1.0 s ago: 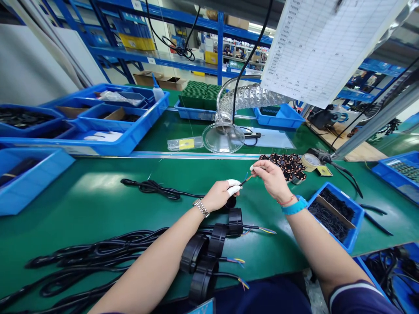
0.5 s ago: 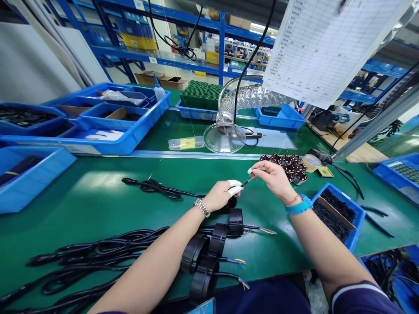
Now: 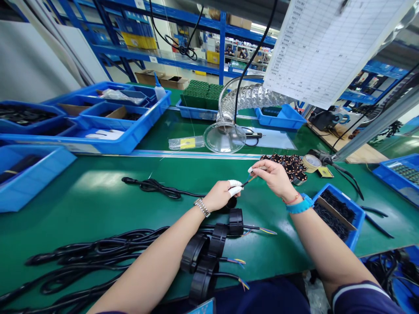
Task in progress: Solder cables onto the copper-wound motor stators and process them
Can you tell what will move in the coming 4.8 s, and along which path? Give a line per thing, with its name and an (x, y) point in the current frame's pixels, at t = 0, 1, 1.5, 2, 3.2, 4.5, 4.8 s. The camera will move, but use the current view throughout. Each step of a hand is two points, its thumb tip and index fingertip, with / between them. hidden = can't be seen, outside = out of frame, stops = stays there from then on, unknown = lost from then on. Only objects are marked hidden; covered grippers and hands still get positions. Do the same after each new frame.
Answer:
black power cable with round cap: (187, 193) (187, 193) (186, 193) (187, 194) (184, 160) stops
black power cable with round cap: (151, 235) (151, 235) (151, 235) (151, 235) (151, 235) (177, 206) (186, 208)
left hand: (241, 189)/(240, 197) (241, 189)/(240, 197) (241, 188)/(241, 190) (243, 189)/(239, 187) (165, 163)/(162, 153) (246, 201)/(248, 199) (243, 201)/(240, 206)
right hand: (253, 171)/(252, 170) (254, 174)/(250, 174) (247, 185)/(244, 174) (246, 182)/(246, 186) (223, 165)/(223, 158) (251, 193)/(247, 193) (250, 186)/(248, 195)

